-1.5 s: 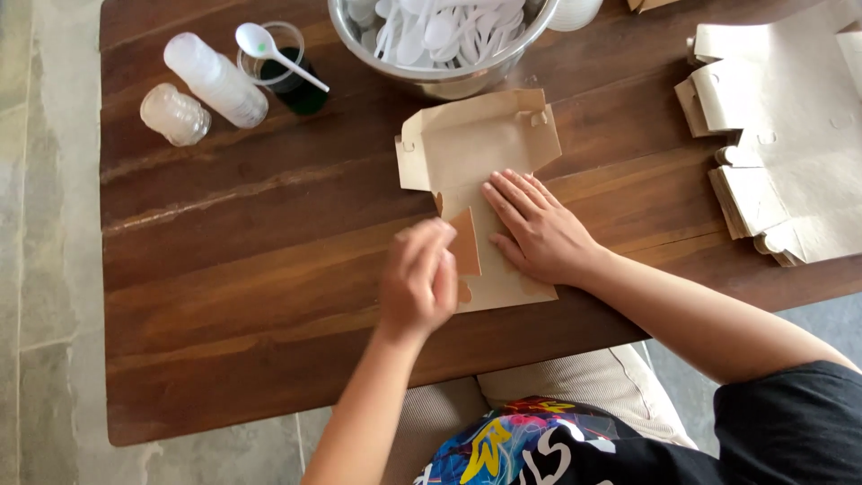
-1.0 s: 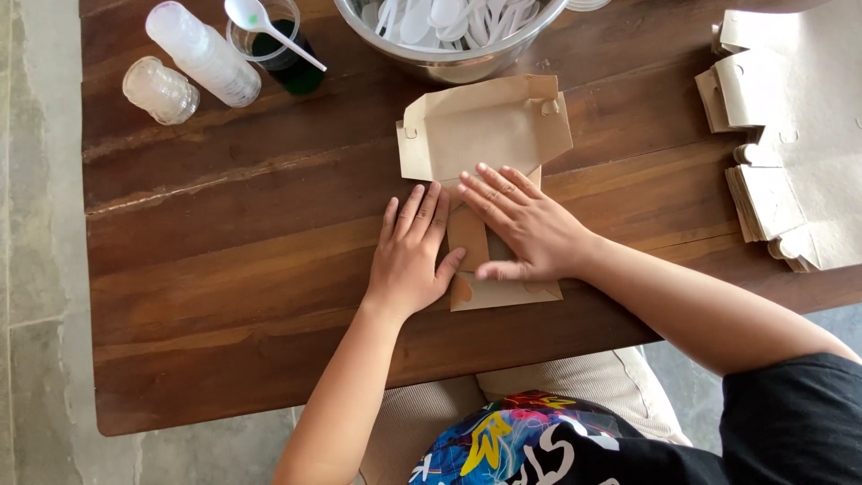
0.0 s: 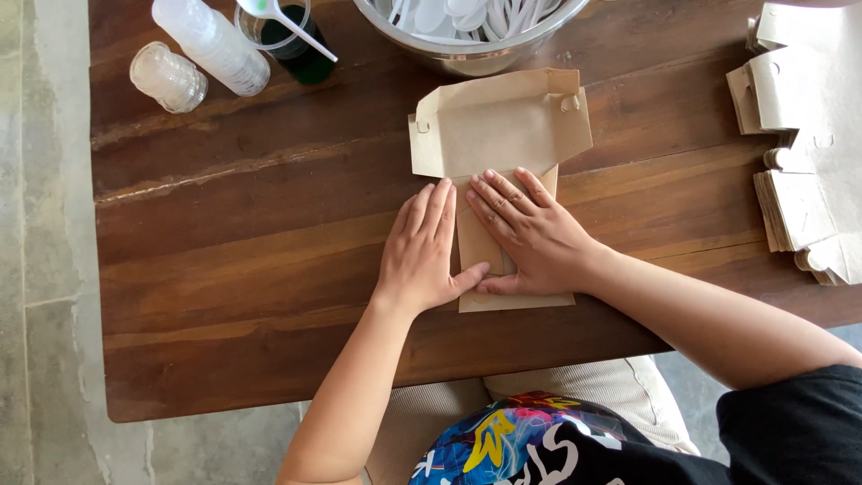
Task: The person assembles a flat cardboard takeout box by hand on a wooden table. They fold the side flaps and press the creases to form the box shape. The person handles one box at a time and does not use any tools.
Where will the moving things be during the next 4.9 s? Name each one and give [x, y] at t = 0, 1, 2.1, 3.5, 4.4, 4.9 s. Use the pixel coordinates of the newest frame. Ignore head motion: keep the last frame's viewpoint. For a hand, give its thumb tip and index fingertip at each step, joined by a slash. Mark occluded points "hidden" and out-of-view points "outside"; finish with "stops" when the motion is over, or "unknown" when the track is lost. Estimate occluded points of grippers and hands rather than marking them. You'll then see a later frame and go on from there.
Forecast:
left hand: [485, 272]/[452, 192] [495, 280]/[458, 222] [492, 272]/[454, 213] [504, 269]/[454, 202] [507, 264]/[462, 196] [519, 354]/[468, 275]

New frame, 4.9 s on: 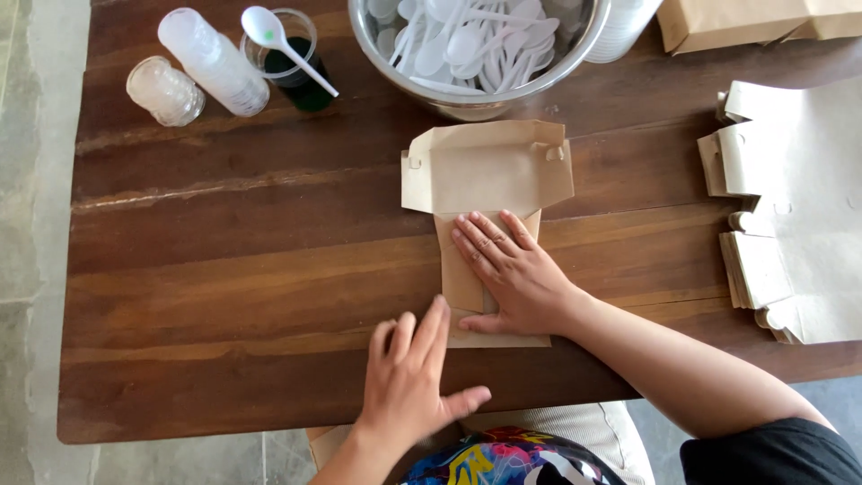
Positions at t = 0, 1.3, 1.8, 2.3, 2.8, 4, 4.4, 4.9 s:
left hand: [491, 391]/[446, 309] [481, 293]/[443, 228] [502, 372]/[449, 292] [496, 361]/[448, 285] [482, 310]/[443, 244] [491, 369]/[447, 292] [487, 326]/[445, 259] [494, 369]/[452, 292]

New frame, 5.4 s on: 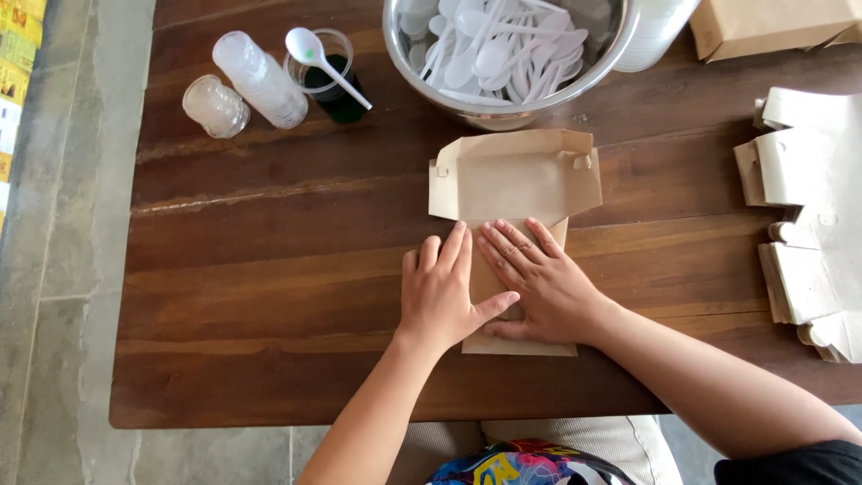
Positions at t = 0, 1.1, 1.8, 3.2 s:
left hand: [512, 298]/[466, 232] [513, 352]/[468, 269] [507, 323]/[468, 247] [513, 353]/[471, 271]

